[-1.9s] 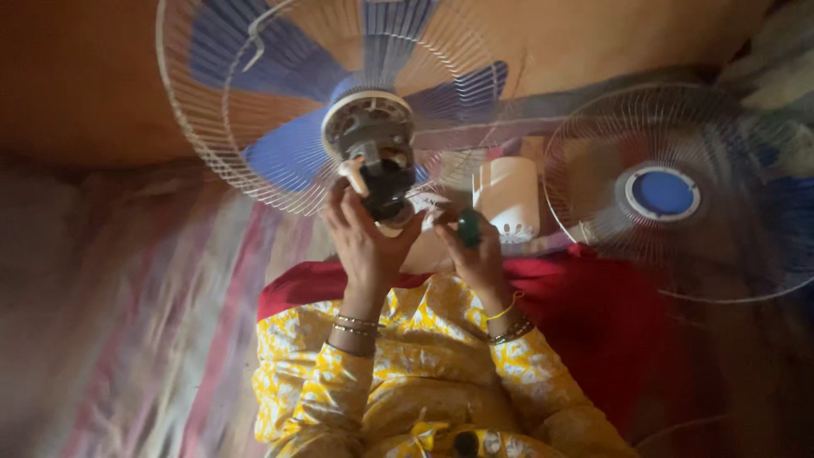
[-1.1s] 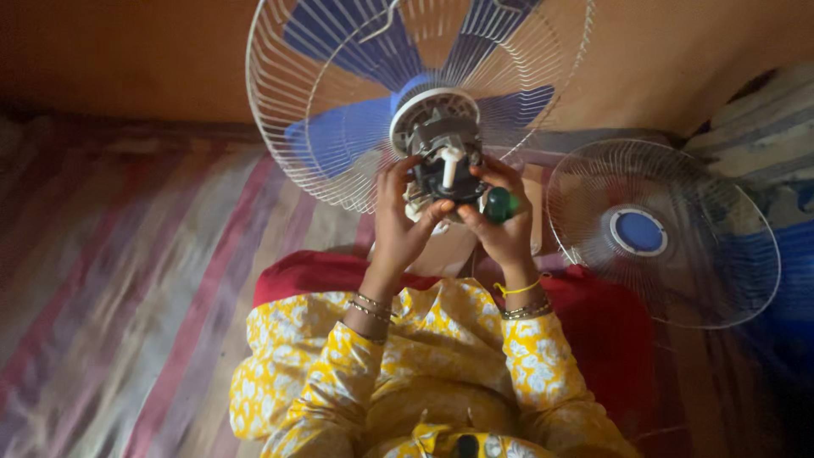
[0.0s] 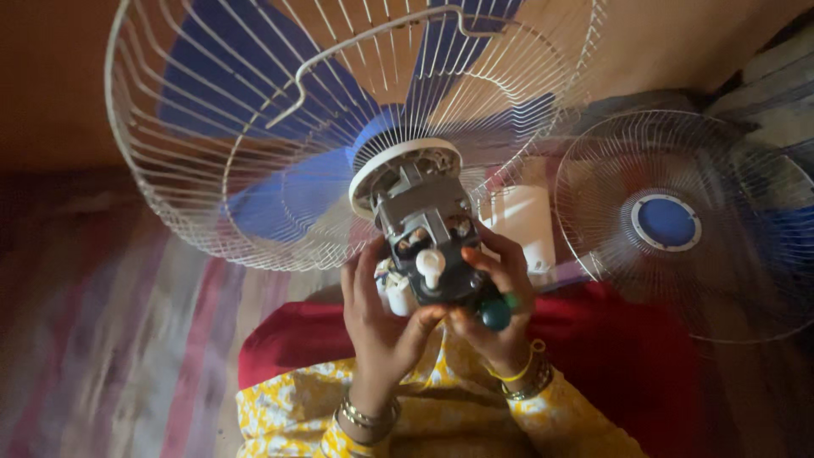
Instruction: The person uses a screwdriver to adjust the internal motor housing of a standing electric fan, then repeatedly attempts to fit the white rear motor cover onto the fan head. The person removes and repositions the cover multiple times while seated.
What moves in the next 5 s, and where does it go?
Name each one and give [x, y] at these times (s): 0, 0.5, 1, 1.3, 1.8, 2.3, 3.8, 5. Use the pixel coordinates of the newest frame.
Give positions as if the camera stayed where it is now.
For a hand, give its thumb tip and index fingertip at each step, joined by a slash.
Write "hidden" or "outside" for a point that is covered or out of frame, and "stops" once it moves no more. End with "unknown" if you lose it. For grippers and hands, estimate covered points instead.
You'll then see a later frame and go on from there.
electric fan with blue blades: [407, 184] [411, 172] [408, 181] [401, 174] [398, 178] [401, 187] [412, 202] [404, 203]
green-handled screwdriver: [496, 312] [514, 303] [547, 319] [567, 332] [484, 274] [486, 274] hidden hidden
white vented motor cover: [521, 226] [521, 226] [521, 226] [521, 226] [521, 226] [521, 226] [521, 226] [486, 231]
left hand: [447, 307]/[376, 242] [449, 306]/[375, 236] [451, 289]/[376, 233] [449, 284]/[367, 246] [442, 277]/[400, 250] [447, 281]/[407, 245] [445, 299]/[417, 263] [441, 293]/[413, 257]
right hand: [445, 303]/[469, 246] [467, 317]/[508, 229] [505, 327]/[533, 236] [516, 316]/[529, 267] [447, 268]/[456, 249] [456, 265]/[455, 249] [449, 275]/[457, 270] [471, 239]/[537, 235]

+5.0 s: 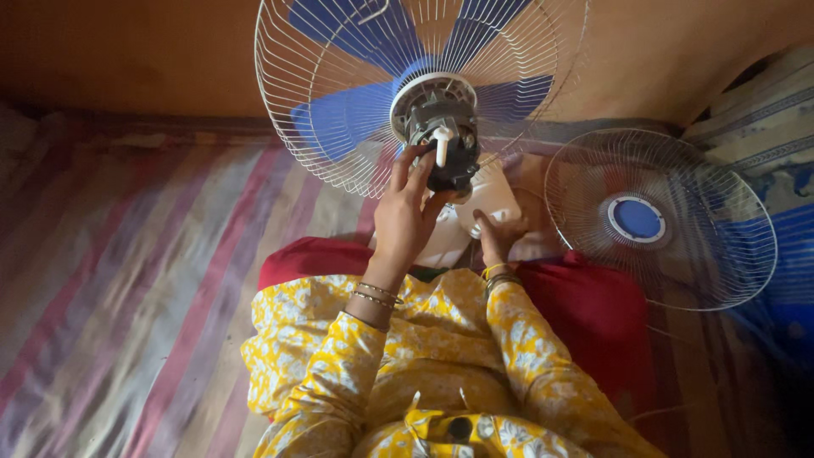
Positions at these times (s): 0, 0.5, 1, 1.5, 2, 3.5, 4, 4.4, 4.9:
electric fan with blue blades: [434, 109] [427, 105] [425, 94] [415, 89] [428, 85] [428, 80] [415, 63] [434, 51] [432, 55]
white vented motor cover: [491, 201] [543, 212] [508, 188] [465, 153] [484, 158] [467, 159] [462, 135] [477, 144] [467, 152]
left hand: [451, 192]/[434, 155] [446, 187]/[429, 139] [434, 189]/[417, 134] [452, 191]/[408, 144] [435, 192]/[399, 141] [462, 217]/[418, 127] [458, 210]/[378, 101] [479, 224]/[471, 87] [475, 225]/[445, 92]
right hand: [477, 206]/[535, 210] [544, 242]/[622, 209] [495, 264]/[624, 156] [426, 214]/[492, 115] [490, 237]/[518, 158] [467, 208]/[461, 193] [454, 206]/[450, 197] [447, 212]/[452, 203] [448, 215]/[457, 201]

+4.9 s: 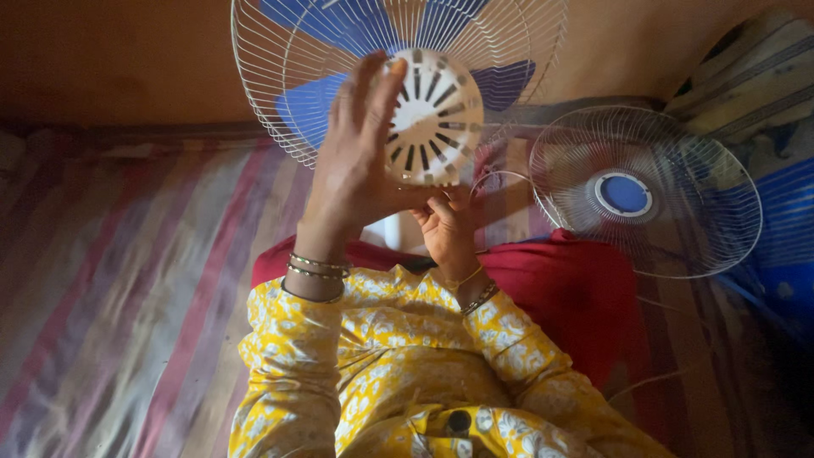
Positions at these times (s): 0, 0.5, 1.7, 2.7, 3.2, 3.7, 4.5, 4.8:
electric fan with blue blades: [407, 43] [407, 51] [410, 66] [401, 66] [406, 74] [406, 73] stops
white vented motor cover: [430, 121] [425, 124] [424, 138] [417, 143] [408, 148] [414, 147] [416, 143] [425, 147]
left hand: [445, 192]/[397, 60] [435, 193]/[392, 81] [436, 209]/[393, 123] [438, 223]/[377, 184] [428, 220]/[364, 162] [434, 219]/[383, 153] [441, 215]/[372, 167] [444, 225]/[396, 187]
right hand: [433, 198]/[440, 184] [430, 196]/[435, 179] [453, 190]/[442, 170] [436, 196]/[425, 176] [448, 207]/[435, 187] [450, 202]/[435, 178] [455, 206]/[440, 189] [462, 204]/[440, 188]

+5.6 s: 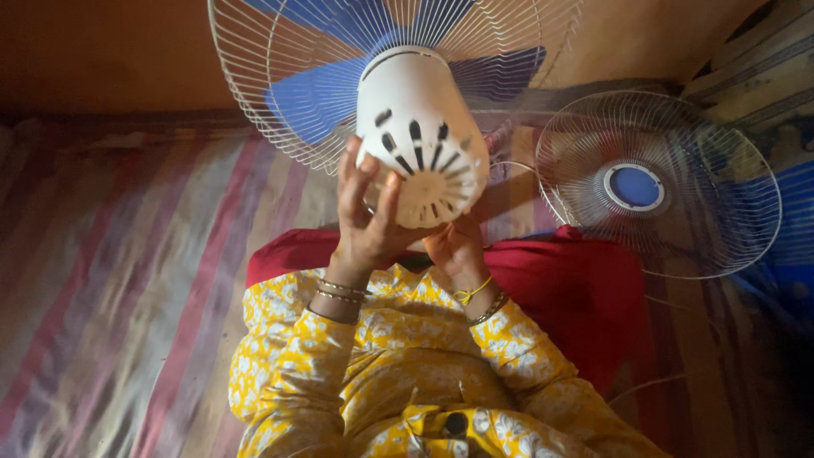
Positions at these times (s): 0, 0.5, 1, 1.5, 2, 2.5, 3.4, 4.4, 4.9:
electric fan with blue blades: [404, 48] [406, 44] [422, 51] [413, 55] [406, 58] [401, 70] [400, 63] [408, 72] [403, 85]
white vented motor cover: [420, 140] [425, 132] [393, 117] [416, 141] [426, 145] [422, 162] [426, 150] [423, 159] [437, 175]
left hand: [447, 216]/[397, 175] [445, 211]/[413, 165] [422, 177]/[349, 90] [433, 217]/[382, 137] [452, 220]/[401, 173] [449, 237]/[375, 201] [448, 229]/[368, 180] [423, 244]/[374, 170] [445, 259]/[377, 203]
right hand: [451, 206]/[439, 189] [457, 202]/[440, 184] [442, 197]/[439, 178] [445, 208]/[443, 191] [454, 192]/[436, 172] [431, 221]/[426, 194] [458, 197]/[433, 187] [452, 199]/[429, 186] [461, 233]/[456, 213]

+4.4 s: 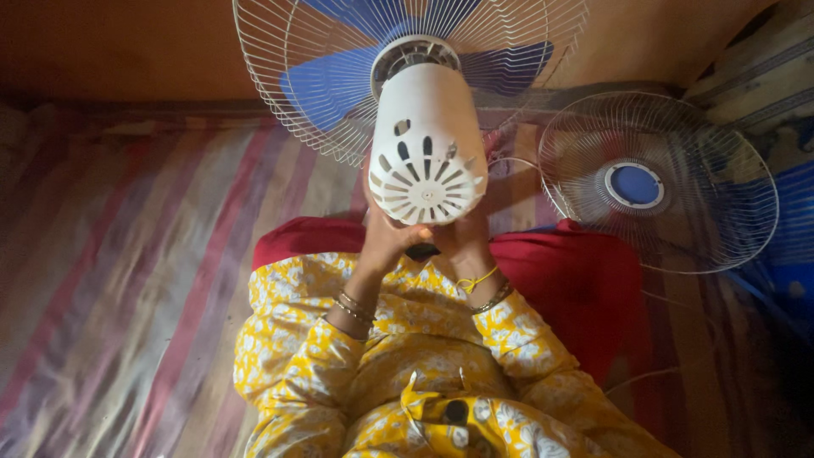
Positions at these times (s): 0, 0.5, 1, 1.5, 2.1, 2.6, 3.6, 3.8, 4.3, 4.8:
white vented motor cover: [427, 145] [441, 162] [448, 153] [447, 165] [528, 256] [539, 261] [472, 239] [467, 239] [470, 234] [453, 230]
left hand: [427, 232]/[376, 156] [449, 248]/[379, 190] [439, 237]/[399, 179] [448, 257]/[393, 197] [499, 298]/[477, 242] [477, 288]/[441, 224] [407, 236]/[422, 207] [402, 253]/[419, 204] [456, 295]/[405, 202] [426, 259]/[404, 204]
right hand: [455, 187]/[432, 173] [465, 222]/[459, 201] [526, 196]/[491, 177] [533, 221]/[505, 191] [561, 245]/[538, 212] [540, 237]/[517, 204] [505, 297]/[526, 230] [491, 297]/[521, 225] [503, 251]/[514, 207] [494, 289]/[493, 212]

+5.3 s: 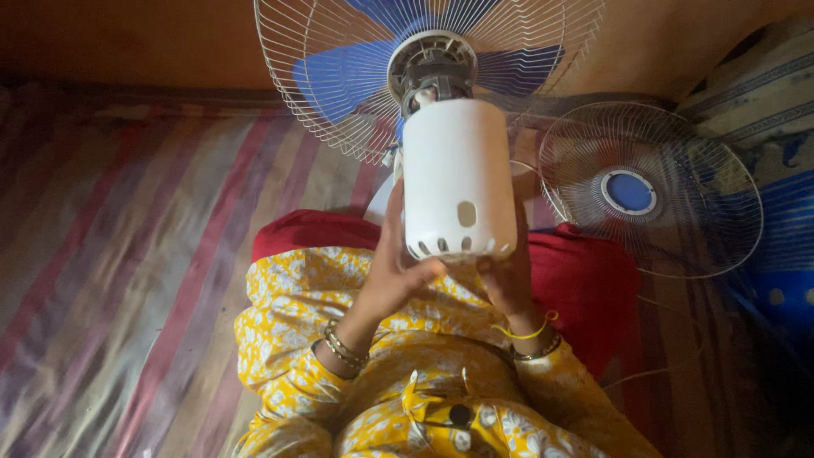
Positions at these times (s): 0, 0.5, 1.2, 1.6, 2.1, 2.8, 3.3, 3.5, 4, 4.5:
white vented motor cover: [458, 181] [458, 194] [459, 128] [455, 136] [443, 147] [460, 150] [465, 148] [471, 142] [452, 146] [460, 159]
left hand: [441, 269]/[403, 183] [461, 287]/[396, 200] [446, 188]/[396, 116] [448, 181]/[392, 115] [405, 182]/[385, 136] [421, 192]/[396, 150] [471, 236]/[397, 167] [466, 216]/[407, 157] [445, 211]/[376, 127] [454, 240]/[419, 158]
right hand: [477, 262]/[504, 192] [476, 278]/[514, 192] [475, 192]/[521, 115] [454, 192]/[466, 165] [447, 197]/[454, 179] [472, 195]/[462, 174] [455, 215]/[466, 188] [458, 209]/[471, 179] [459, 203]/[466, 186] [465, 222]/[461, 197]

